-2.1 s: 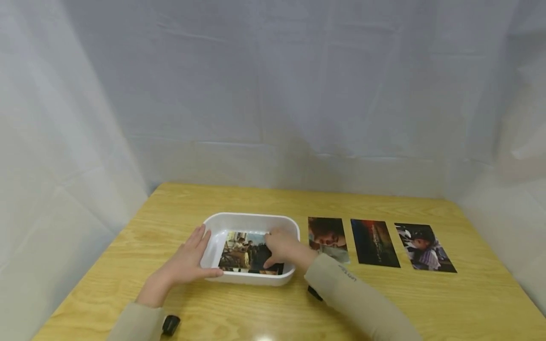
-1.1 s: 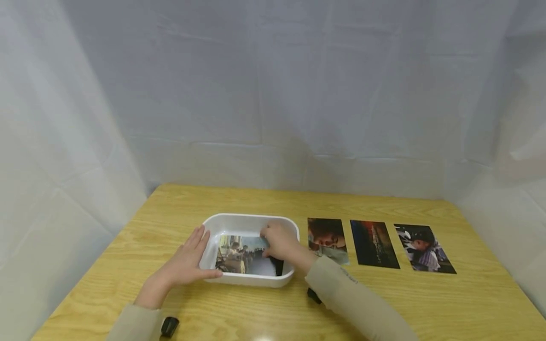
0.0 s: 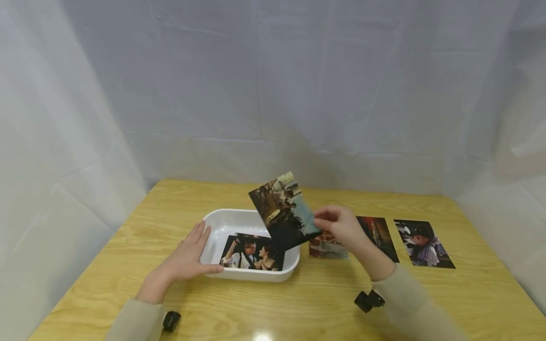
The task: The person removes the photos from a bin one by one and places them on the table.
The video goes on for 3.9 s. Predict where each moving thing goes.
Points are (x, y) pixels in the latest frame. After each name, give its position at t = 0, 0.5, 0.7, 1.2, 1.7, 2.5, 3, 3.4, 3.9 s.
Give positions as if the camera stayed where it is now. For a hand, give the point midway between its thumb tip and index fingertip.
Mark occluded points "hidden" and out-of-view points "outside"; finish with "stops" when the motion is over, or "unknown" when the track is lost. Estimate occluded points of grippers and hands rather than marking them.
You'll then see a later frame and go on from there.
harbor crowd scene photo: hidden (329, 256) (334, 278) (338, 295) (338, 297) stops

